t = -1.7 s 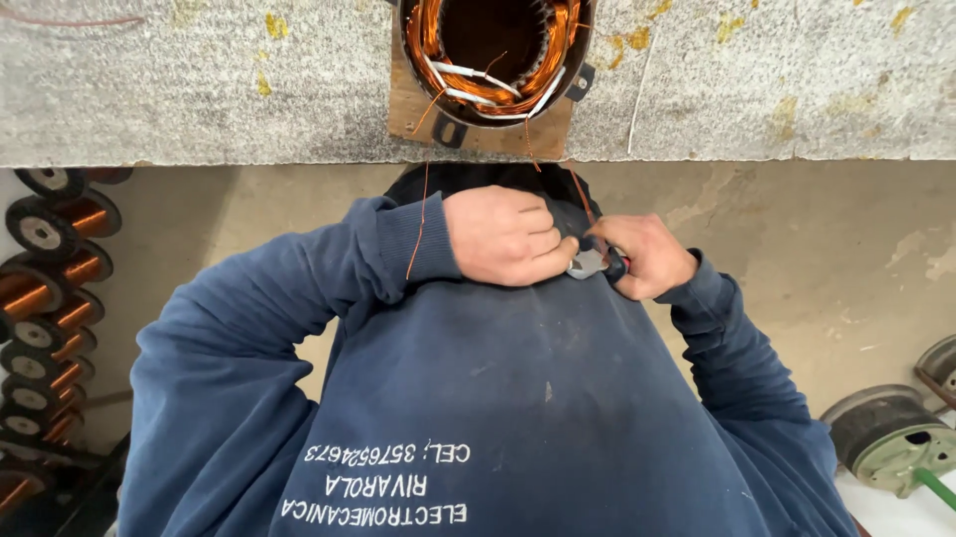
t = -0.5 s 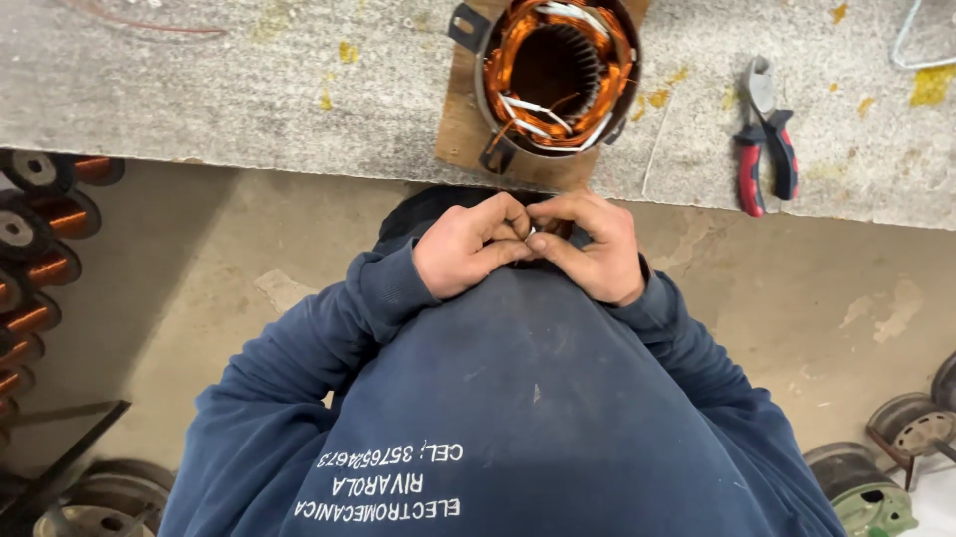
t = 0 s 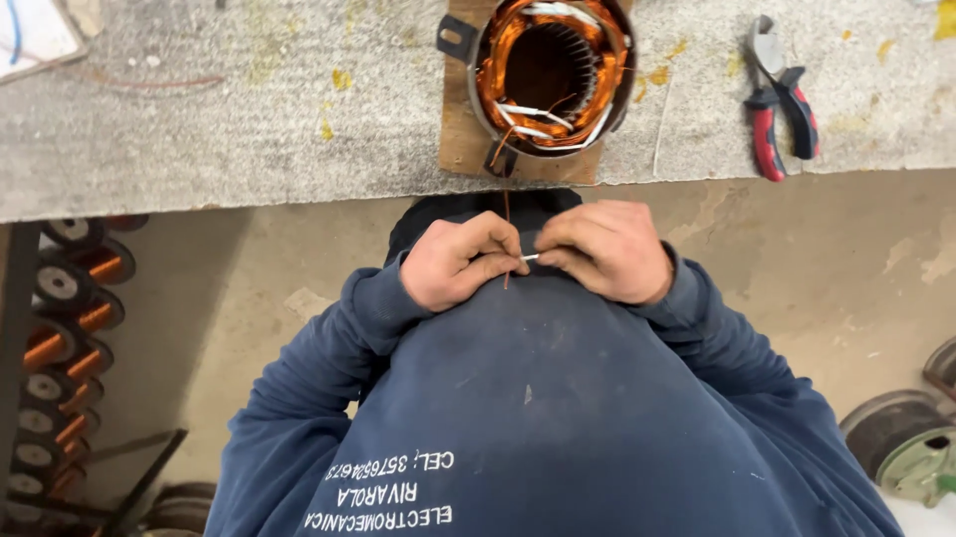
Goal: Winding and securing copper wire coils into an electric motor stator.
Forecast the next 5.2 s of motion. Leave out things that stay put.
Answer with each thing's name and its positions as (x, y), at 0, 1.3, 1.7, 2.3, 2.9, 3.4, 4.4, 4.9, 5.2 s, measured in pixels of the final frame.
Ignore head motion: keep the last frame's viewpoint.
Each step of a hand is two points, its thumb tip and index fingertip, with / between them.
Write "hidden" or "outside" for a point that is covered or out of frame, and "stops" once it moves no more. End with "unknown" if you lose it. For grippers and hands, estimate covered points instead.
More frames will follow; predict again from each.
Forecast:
white insulating sleeve: (530, 258) (534, 256) (510, 269) (630, 293) (701, 319) (715, 331) stops
thin copper lead wire: (506, 239) (506, 239) (506, 239) (618, 282) (755, 295) (759, 301) hidden hidden hidden
left hand: (511, 259)/(510, 247) (517, 255)/(525, 241) (500, 269)/(497, 247) (570, 255)/(591, 242) (663, 292)/(707, 280) (644, 278)/(716, 286) (646, 282)/(712, 284) stops
right hand: (540, 263)/(545, 241) (585, 290)/(580, 267) (530, 284)/(529, 269) (641, 311)/(659, 313) (689, 339)/(741, 338) (696, 333)/(755, 338) (691, 317)/(761, 339) (685, 315)/(757, 337) (690, 313)/(765, 342)

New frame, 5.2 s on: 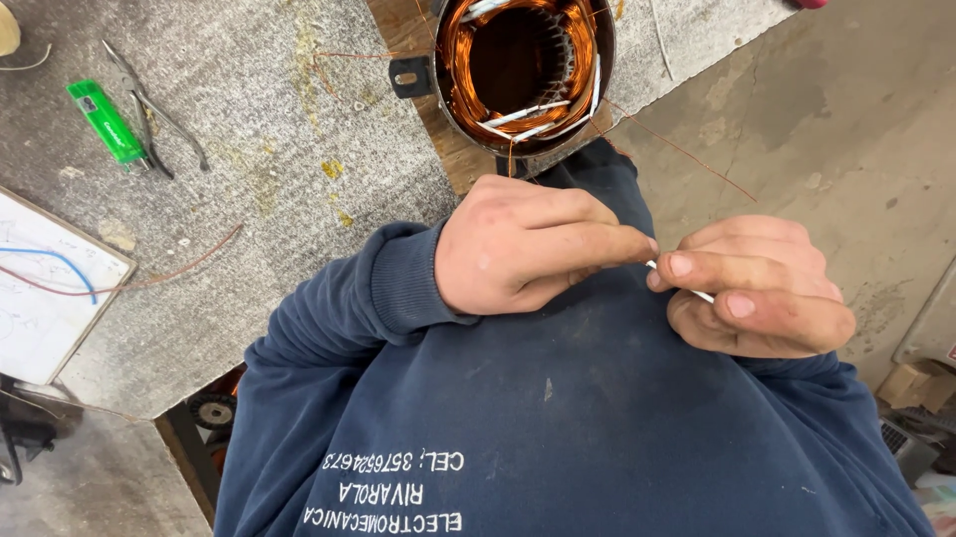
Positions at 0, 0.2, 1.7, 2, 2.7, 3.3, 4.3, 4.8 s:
white insulating sleeve: (693, 291) (695, 294) (639, 267) (651, 253) (625, 260) (612, 259) (632, 205) (639, 191)
thin copper lead wire: hidden hidden (582, 192) (579, 203) (575, 224) hidden (571, 185) (578, 182)
left hand: (594, 262)/(645, 245) (593, 262)/(645, 245) (536, 204)/(559, 180) (551, 214)/(576, 186) (554, 207)/(579, 197) (553, 206)/(577, 197) (534, 195)/(554, 174) (543, 185)/(559, 171)
right hand: (672, 272)/(741, 291) (674, 275)/(742, 292) (589, 232)/(631, 236) (605, 232)/(639, 232) (587, 237)/(616, 236) (562, 225)/(591, 221) (600, 195)/(622, 182) (592, 178)/(606, 168)

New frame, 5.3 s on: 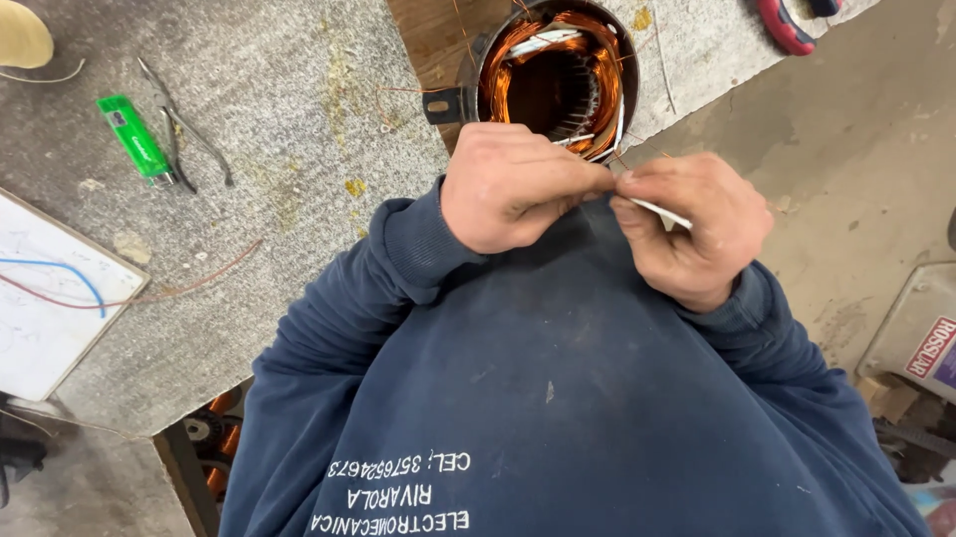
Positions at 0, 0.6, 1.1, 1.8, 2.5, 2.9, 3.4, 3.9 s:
white insulating sleeve: (656, 210) (883, 338) (757, 360) (692, 287) (744, 233) (731, 216) (743, 225) (736, 226)
thin copper lead wire: (631, 191) (647, 187) (629, 172) (634, 200) (637, 216) (638, 201) hidden hidden
left hand: (586, 193)/(610, 178) (602, 183)/(613, 163) (545, 153)/(611, 119) (579, 158)/(574, 154) (597, 220)/(614, 193) (613, 199)/(630, 186) stops
right hand: (620, 183)/(640, 177) (789, 315)/(804, 294) (698, 347)/(709, 335) (649, 268)/(656, 257) (678, 218)/(697, 203) (691, 205)/(685, 184) stops

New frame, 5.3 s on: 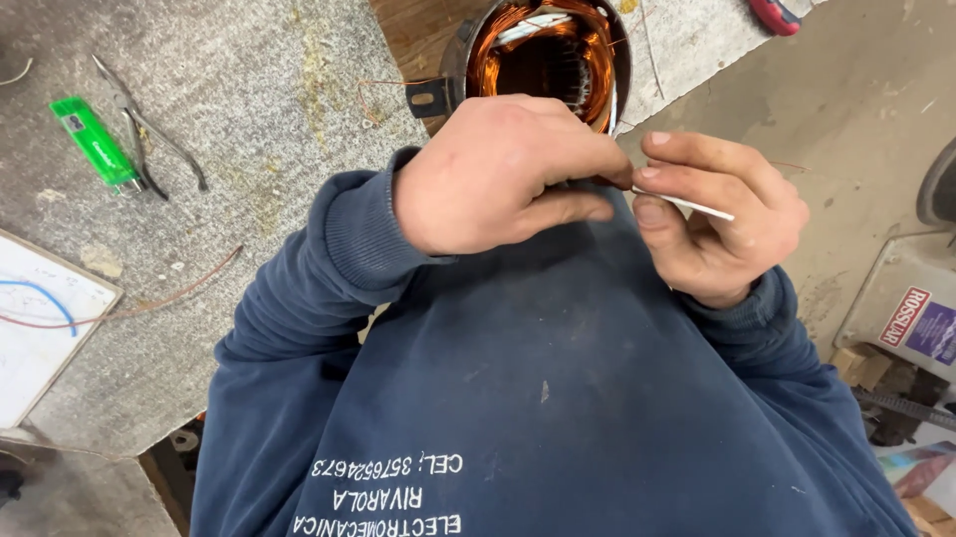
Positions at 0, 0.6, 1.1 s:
white insulating sleeve: (684, 204) (625, 208) (660, 206)
left hand: (600, 205)/(618, 176) (587, 209)/(578, 181) (595, 206)/(603, 182)
right hand: (639, 182)/(652, 168) (600, 202)/(618, 180) (641, 189)/(655, 183)

